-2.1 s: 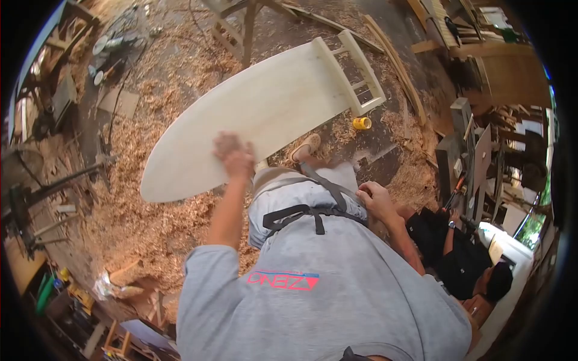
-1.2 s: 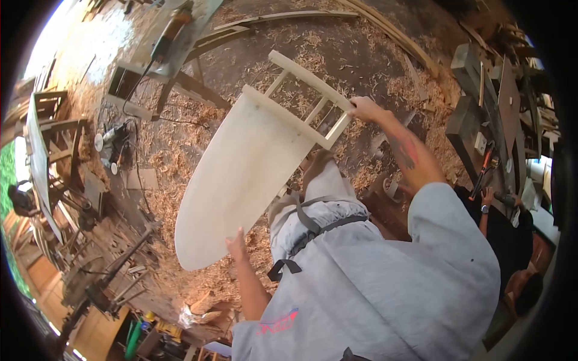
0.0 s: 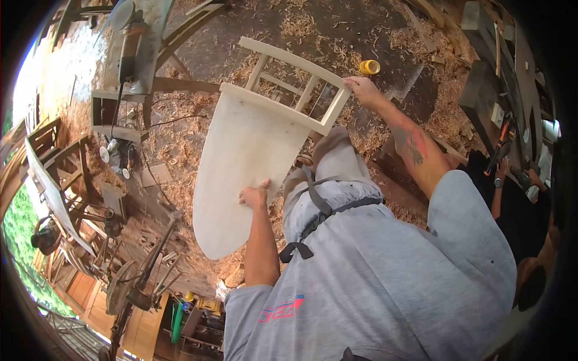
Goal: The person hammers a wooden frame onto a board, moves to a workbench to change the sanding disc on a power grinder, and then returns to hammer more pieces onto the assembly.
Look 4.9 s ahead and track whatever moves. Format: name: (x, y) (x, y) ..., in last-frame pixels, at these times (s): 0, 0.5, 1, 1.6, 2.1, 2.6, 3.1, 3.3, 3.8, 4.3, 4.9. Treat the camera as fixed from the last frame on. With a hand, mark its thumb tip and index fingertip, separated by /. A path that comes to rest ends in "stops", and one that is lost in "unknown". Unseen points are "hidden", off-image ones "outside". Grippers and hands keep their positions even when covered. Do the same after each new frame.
left hand: (268, 178)/(244, 193) (270, 178)/(239, 193) (270, 177)/(238, 194) (270, 178)/(239, 195) (272, 176)/(240, 193) (271, 173)/(240, 191) (260, 214)/(247, 215) (239, 242)/(240, 241) (223, 228)/(223, 224) stops
right hand: (344, 80)/(342, 80) (344, 79)/(342, 80) (345, 78)/(344, 80) (345, 80)/(345, 80) (345, 76)/(343, 77) (345, 82)/(338, 89) (367, 121)/(371, 121) (370, 158)/(375, 156) (356, 182)/(359, 180) (361, 191)/(365, 191) (370, 194)/(373, 190)

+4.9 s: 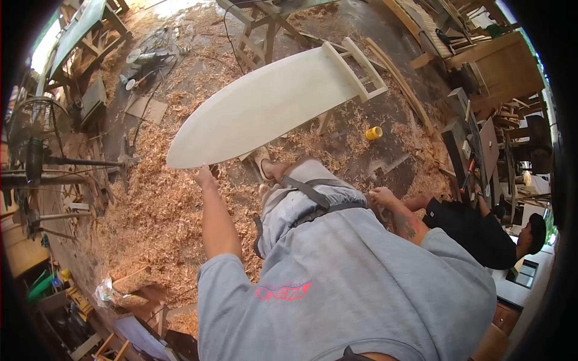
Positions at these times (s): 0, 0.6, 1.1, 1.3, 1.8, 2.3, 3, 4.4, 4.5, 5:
left hand: (203, 159)/(205, 159) (201, 165)/(201, 167) (198, 164)/(197, 160) (196, 160)/(196, 156) (206, 166)/(207, 165) (241, 260)/(242, 262) (109, 208)/(111, 210) outside outside (284, 0)/outside
right hand: (369, 190)/(369, 192) (354, 171)/(355, 174) (353, 163)/(353, 165) (353, 201)/(355, 203) (351, 188)/(351, 187) (297, 139)/(300, 143) (223, 145)/(233, 155) (275, 3)/(277, 6) outside/(278, 0) outside

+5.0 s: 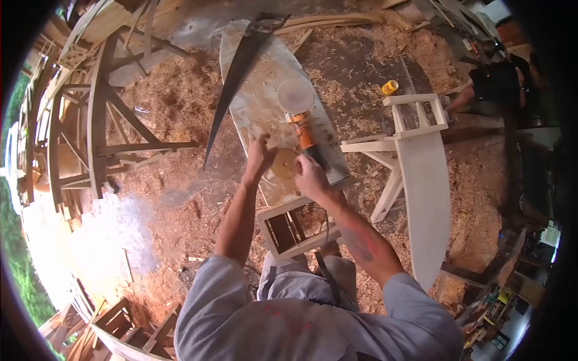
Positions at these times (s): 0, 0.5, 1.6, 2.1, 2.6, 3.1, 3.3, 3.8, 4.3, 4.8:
orange and black angle grinder: (305, 137) (305, 137) (315, 143) (293, 251) (321, 284) (357, 274) (356, 271) (323, 277) (298, 289) (281, 301)
yellow-rimmed round sanding pad: (295, 96) (295, 96) (327, 99) (320, 207) (344, 246) (394, 250) (397, 241) (369, 272) (308, 268) (276, 174)
brown sanding disc: (285, 163) (285, 163) (339, 158) (313, 168) stops
left hand: (276, 146)/(267, 134) (251, 142)/(247, 137) (325, 121)/(308, 101) (310, 235)/(290, 203) (333, 267)/(312, 243) (369, 261)/(359, 234) (370, 253)/(362, 230) (336, 260)/(332, 233) (310, 276)/(300, 247) (288, 294)/(277, 268)
right hand: (295, 166)/(298, 161) (282, 166)/(283, 143) (343, 157)/(340, 164) (304, 206)/(333, 187) (332, 257)/(350, 219) (374, 249)/(391, 220) (380, 233)/(394, 215) (351, 262)/(364, 234) (301, 272)/(302, 235) (267, 185)/(273, 151)

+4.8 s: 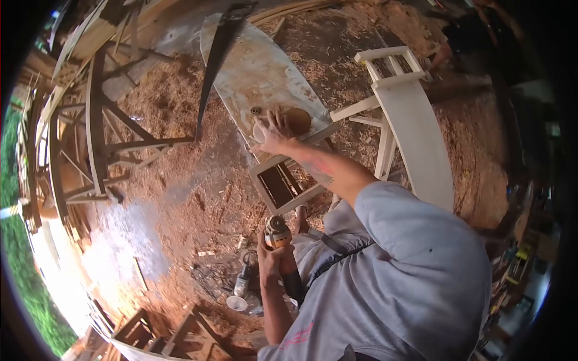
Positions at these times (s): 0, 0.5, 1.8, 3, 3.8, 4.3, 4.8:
orange and black angle grinder: (285, 257) (282, 253) (333, 226) (283, 247) (332, 218) (343, 220) (355, 218)
yellow-rimmed round sanding pad: (263, 132) (269, 132) (269, 132) (289, 181) (368, 195) (378, 193) (394, 192)
brown sanding disc: (297, 121) (296, 123) (360, 190) (281, 211) (358, 192) hidden hidden
left hand: (291, 246)/(276, 221) (289, 241)/(278, 217) (352, 218)/(353, 183) (292, 235)/(281, 209) (351, 218)/(350, 185) (359, 217)/(362, 190) (374, 212)/(373, 190)
right hand: (257, 147)/(258, 114) (295, 125)/(300, 109) (366, 183)/(367, 183) (289, 209)/(281, 159) (375, 196)/(389, 185) (376, 192)/(396, 172) (377, 218)/(386, 179)

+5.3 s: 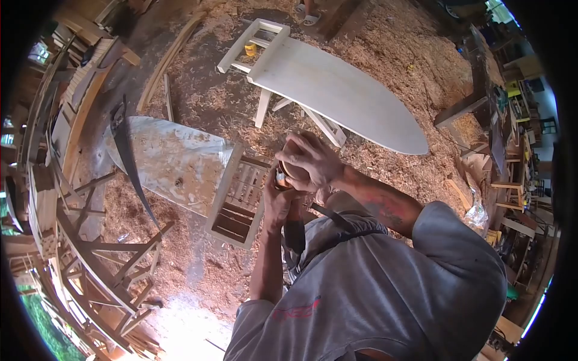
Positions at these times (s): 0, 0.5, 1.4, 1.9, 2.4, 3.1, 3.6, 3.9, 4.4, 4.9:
orange and black angle grinder: (292, 207) (290, 202) (261, 234) (255, 240) (248, 262) (249, 253) (274, 219) (280, 209) (289, 204) (295, 203)
yellow-rimmed round sanding pad: (294, 162) (294, 159) (221, 222) (222, 178) (196, 171) (206, 166) stops
brown sanding disc: hidden hidden (244, 196) (232, 201) (224, 235) (226, 221) (267, 175) (278, 164) (295, 159) (302, 159)
small metal lock nut: (178, 181) (178, 181) (178, 181) (178, 181) (178, 181) (222, 178) (270, 175) (281, 164) (298, 160) (306, 158)
left hand: (301, 188)/(291, 163) (301, 182)/(276, 159) (260, 217)/(237, 203) (249, 223)/(227, 209) (243, 252)/(226, 237) (243, 238)/(224, 223) (278, 202)/(261, 180) (288, 193)/(274, 167) (300, 186)/(282, 161) (305, 186)/(290, 163)
right hand: (292, 177)/(279, 155) (281, 159)/(295, 126) (228, 230)/(220, 223) (210, 195)/(206, 162) (188, 183)/(173, 163) (221, 219)/(212, 214) (264, 171)/(273, 166) (288, 165)/(281, 154) (312, 160)/(292, 151) (309, 160)/(306, 152)

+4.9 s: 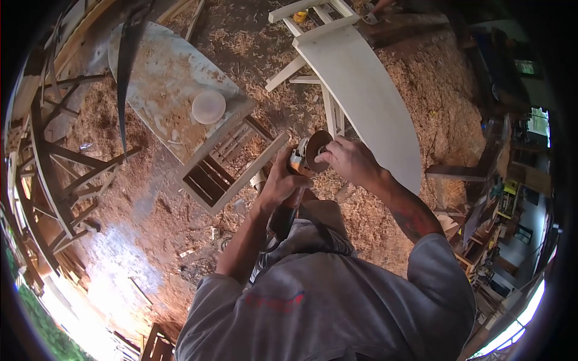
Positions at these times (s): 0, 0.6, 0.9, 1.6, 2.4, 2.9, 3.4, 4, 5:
orange and black angle grinder: (291, 191) (287, 187) (289, 188) (295, 190) (286, 199) (280, 201) (282, 200) (280, 202) (275, 199)
brown sanding disc: (319, 151) (314, 145) (310, 145) (311, 141) (311, 155) (308, 157) (308, 154) (306, 157) (303, 153)
small metal lock nut: (322, 152) (319, 146) (321, 147) (325, 150) (318, 159) (311, 161) (313, 158) (311, 161) (307, 157)
left hand: (310, 180)/(303, 147) (306, 176)/(301, 140) (303, 177)/(304, 147) (308, 176)/(313, 158) (304, 189)/(308, 155) (303, 192)/(306, 152) (303, 191)/(305, 152) (301, 194)/(304, 154) (296, 189)/(298, 149)
right hand: (326, 156)/(326, 146) (328, 145)/(326, 128) (319, 153)/(317, 144) (319, 161)/(325, 147) (318, 168)/(319, 150) (319, 167)/(312, 149) (311, 164)/(323, 154) (315, 169)/(311, 151) (310, 162)/(315, 152)

